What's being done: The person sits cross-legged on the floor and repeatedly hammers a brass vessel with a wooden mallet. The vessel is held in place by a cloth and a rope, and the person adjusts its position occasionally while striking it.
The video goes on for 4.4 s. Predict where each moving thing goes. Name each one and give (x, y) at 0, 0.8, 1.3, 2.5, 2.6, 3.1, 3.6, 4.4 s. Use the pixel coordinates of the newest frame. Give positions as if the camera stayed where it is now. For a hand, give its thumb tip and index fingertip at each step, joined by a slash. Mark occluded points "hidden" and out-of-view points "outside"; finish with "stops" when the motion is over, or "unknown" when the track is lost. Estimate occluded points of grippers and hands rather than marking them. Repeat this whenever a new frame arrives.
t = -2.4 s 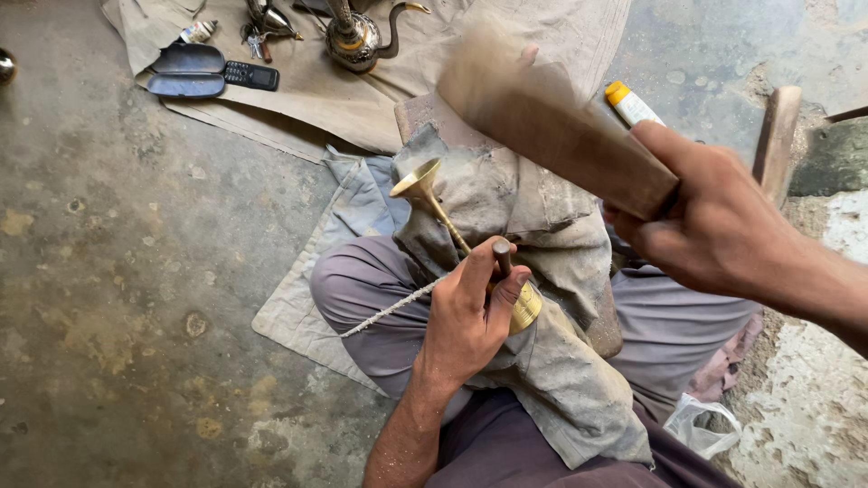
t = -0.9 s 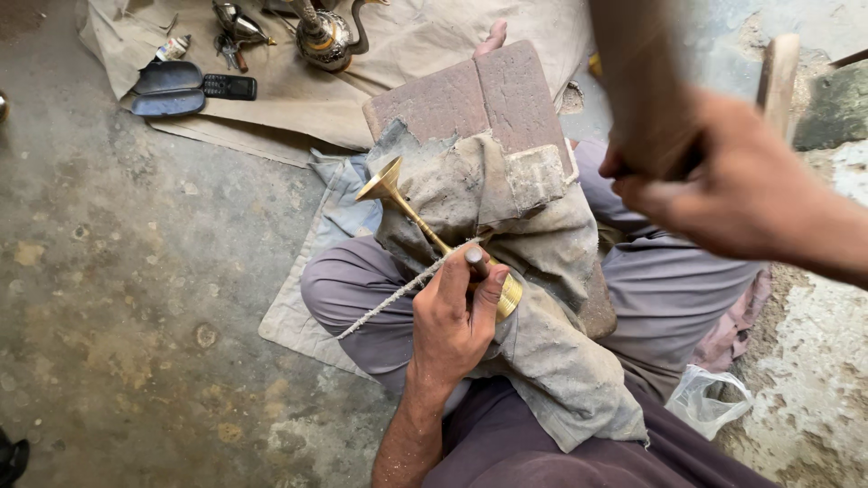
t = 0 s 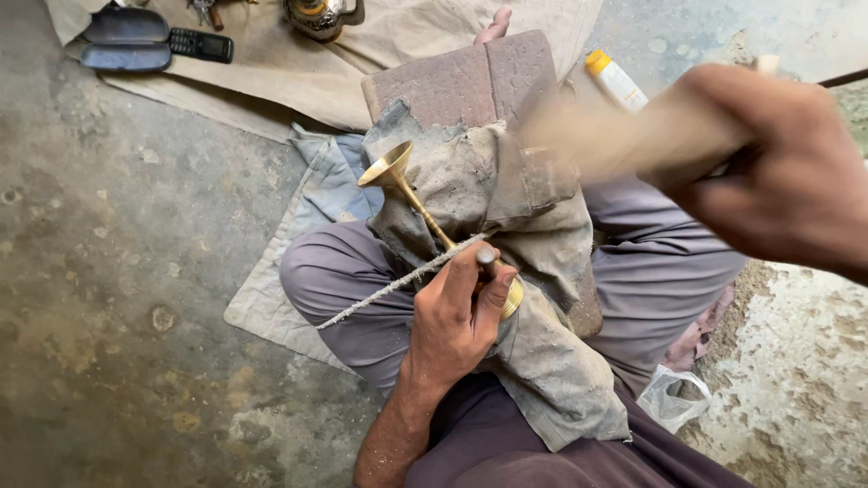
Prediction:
wooden mallet stick: (644, 136) (628, 173) (617, 194) (602, 168) (629, 172) (605, 212) (626, 169) (609, 191)
small metal chisel: (487, 266) (485, 270) hidden (479, 272) (479, 274) (478, 285) (469, 281) (468, 284)
left hand: (510, 274)/(494, 251) (509, 277)/(495, 254) (508, 283)/(494, 251) (504, 280)/(491, 255) (505, 283)/(492, 257) (508, 284)/(495, 258) (498, 285)/(480, 272) (496, 284)/(475, 270)
right hand: (645, 164)/(652, 126) (689, 171)/(654, 134) (664, 174)/(651, 144) (663, 173)/(647, 122) (648, 166)/(637, 123) (696, 207)/(684, 173) (719, 229)/(700, 152) (697, 212)/(695, 148)

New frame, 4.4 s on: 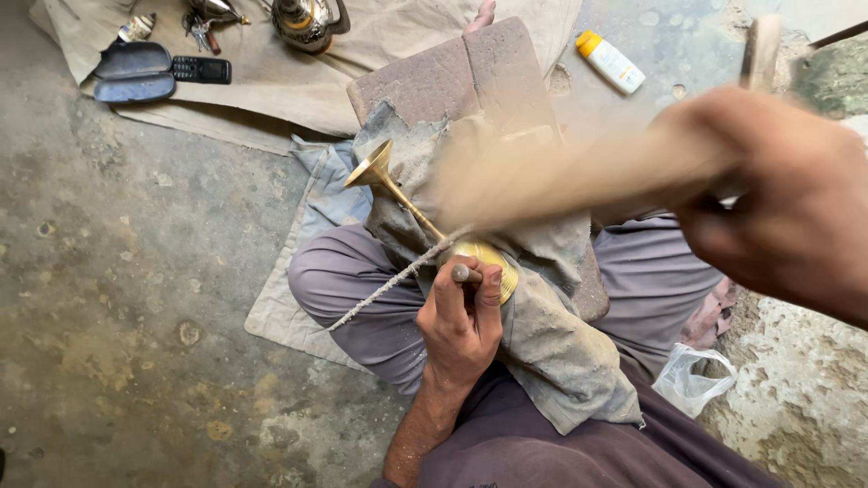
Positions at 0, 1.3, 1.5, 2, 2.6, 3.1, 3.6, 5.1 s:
wooden mallet stick: (597, 169) (606, 248) (606, 304) (600, 247) (471, 223) (624, 189) (692, 203) (773, 257)
small metal chisel: (468, 275) (469, 279) (469, 280) (457, 283) (444, 286) (423, 288) (522, 253) (540, 281)
left hand: (496, 273)/(474, 261) (495, 286)/(482, 266) (497, 287)/(481, 265) (502, 280)/(490, 265) (469, 294)/(446, 261) (458, 293)/(428, 269) (527, 283)/(523, 238) (517, 302)/(540, 273)
right hand: (688, 181)/(678, 117) (720, 224)/(705, 171) (689, 242)/(691, 183) (692, 255)/(678, 207) (485, 302)/(510, 230) (618, 268)/(630, 232) (706, 253)/(737, 220) (703, 277)/(726, 243)

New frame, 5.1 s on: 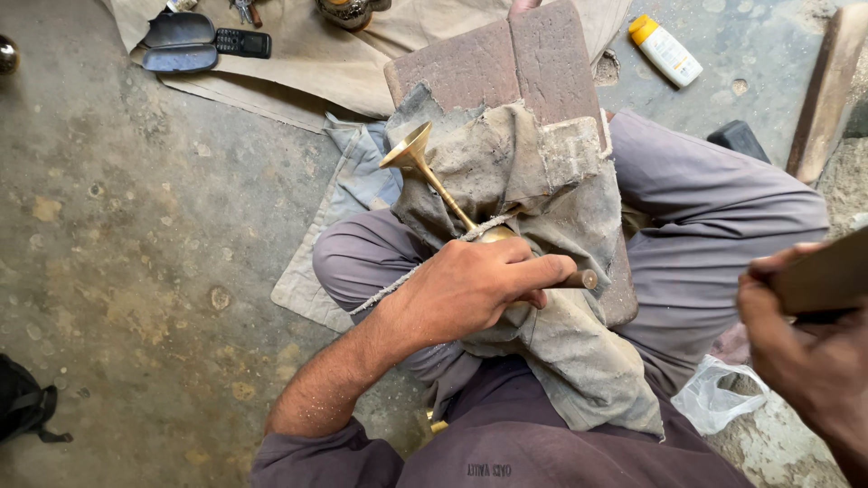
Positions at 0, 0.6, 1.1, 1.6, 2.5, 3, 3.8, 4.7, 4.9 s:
wooden mallet stick: (827, 275) (824, 237) (819, 240) (762, 265) (673, 237) (503, 214) (629, 123) (568, 200) (564, 211)
small metal chisel: (567, 281) (546, 272) (537, 274) (549, 281) (463, 279) (422, 277) (497, 263) stops
brass goblet: (473, 228) (473, 228) (473, 228) (473, 228) (473, 228) (476, 249) (463, 214) stops
left hand: (541, 299)/(568, 272) (541, 295)/(553, 261) (527, 289)/(546, 260) (532, 296)/(555, 270) (511, 281)/(501, 253) (454, 276)/(435, 266) (528, 263)/(503, 250) (519, 262)/(503, 253) (520, 264)/(503, 252)
right hand: (744, 289)/(774, 256) (767, 259)/(779, 238) (740, 269)/(770, 231) (747, 280)/(753, 261) (733, 239)/(736, 181) (523, 295)/(565, 234) (673, 240)/(679, 160) (685, 176)/(677, 145) (646, 186)/(655, 146)

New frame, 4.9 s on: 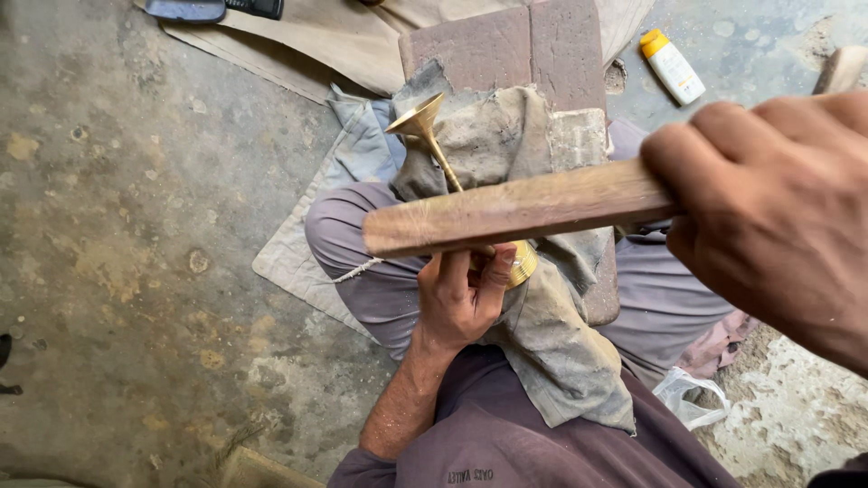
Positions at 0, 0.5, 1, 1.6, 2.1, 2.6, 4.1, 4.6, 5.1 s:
wooden mallet stick: (563, 201) (554, 216) (740, 116) (614, 192) (609, 199) (645, 162) (654, 230) (784, 153) (746, 223)
small metal chisel: (483, 252) (501, 242) (521, 232) (512, 245) (513, 246) (510, 240) (466, 236) (514, 240) (552, 239)
left hand: (512, 252)/(496, 239) (504, 253)/(493, 237) (533, 259)/(527, 217) (529, 263)/(535, 238) (527, 269)/(531, 239) (517, 263)/(525, 226) (499, 246)/(486, 220) (524, 264)/(527, 222) (543, 267)/(561, 228)
right hand: (645, 183)/(659, 143) (677, 203)/(678, 179) (649, 217)/(663, 189) (674, 194)/(683, 166) (672, 204)/(687, 176) (669, 220)/(676, 188) (770, 234)/(748, 185) (735, 219)/(749, 168) (712, 278)/(732, 246)

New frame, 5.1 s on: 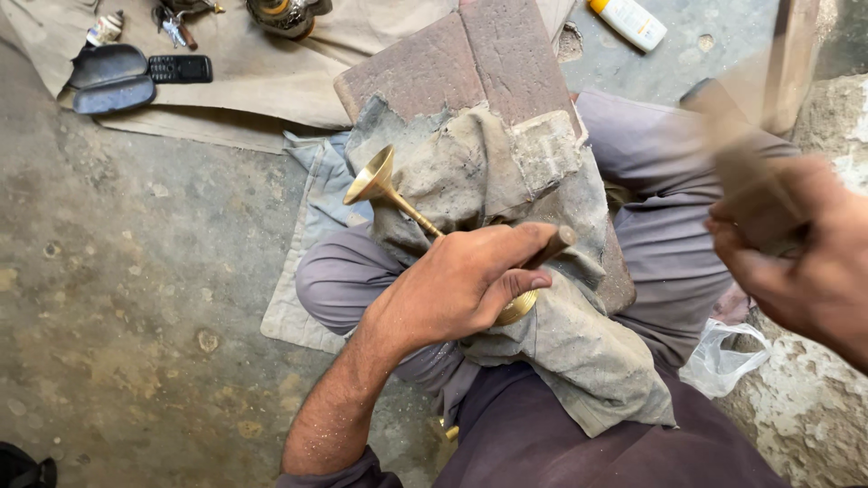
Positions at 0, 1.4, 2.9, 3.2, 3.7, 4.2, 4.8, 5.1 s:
wooden mallet stick: (746, 169) (722, 247) (679, 214) (704, 88) (635, 130) (681, 96) (689, 110) (699, 97)
small metal chisel: (548, 251) (570, 294) (413, 257) (479, 203) (503, 186) (518, 189) (527, 203) (518, 207)
left hand: (547, 283)/(554, 237) (531, 307)/(567, 283) (435, 258)/(427, 244) (506, 217)/(472, 197) (518, 218)/(498, 180) (532, 226)/(513, 187) (538, 235)/(518, 196) (535, 241)/(514, 200)
right hand: (723, 235)/(737, 196) (749, 266)/(765, 233) (749, 214)/(738, 158) (746, 191)/(757, 103) (729, 164)/(722, 87) (729, 179)/(730, 118) (727, 175)/(730, 115) (746, 169)/(736, 119)

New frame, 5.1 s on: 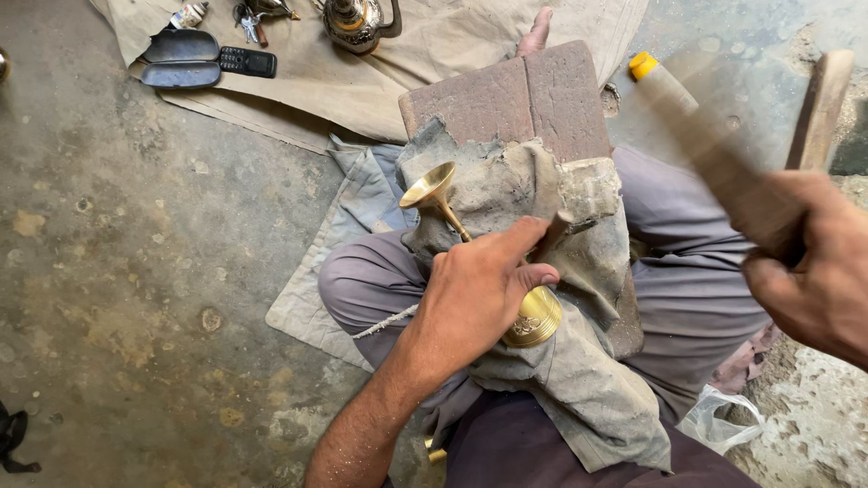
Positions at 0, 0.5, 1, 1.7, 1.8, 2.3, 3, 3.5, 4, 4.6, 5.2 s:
wooden mallet stick: (726, 169) (733, 192) (689, 213) (693, 173) (639, 212) (626, 206) (731, 281) (837, 244) (627, 200) (675, 150) (769, 207)
small metal chisel: (549, 239) (546, 250) (537, 260) (515, 273) (516, 280) (498, 278) (576, 297) (565, 298) (531, 301) (573, 257) (551, 262)
left hand: (561, 273)/(547, 231) (553, 281)/(541, 237) (541, 288)/(536, 244) (536, 292)/(516, 259) (537, 292)/(518, 266) (529, 295)/(510, 273) (549, 304)/(577, 280) (552, 314)/(559, 286) (522, 309)/(529, 286) (582, 289)/(569, 237) (564, 291)/(547, 247)
right hand: (762, 242)/(759, 195) (757, 244)/(761, 200) (774, 230)/(748, 191) (790, 208)/(751, 163) (770, 202)/(727, 154) (727, 238)/(702, 186) (734, 291)/(754, 230) (718, 297)/(764, 227) (632, 333)/(683, 269) (666, 267)/(696, 207) (747, 263)/(757, 221)

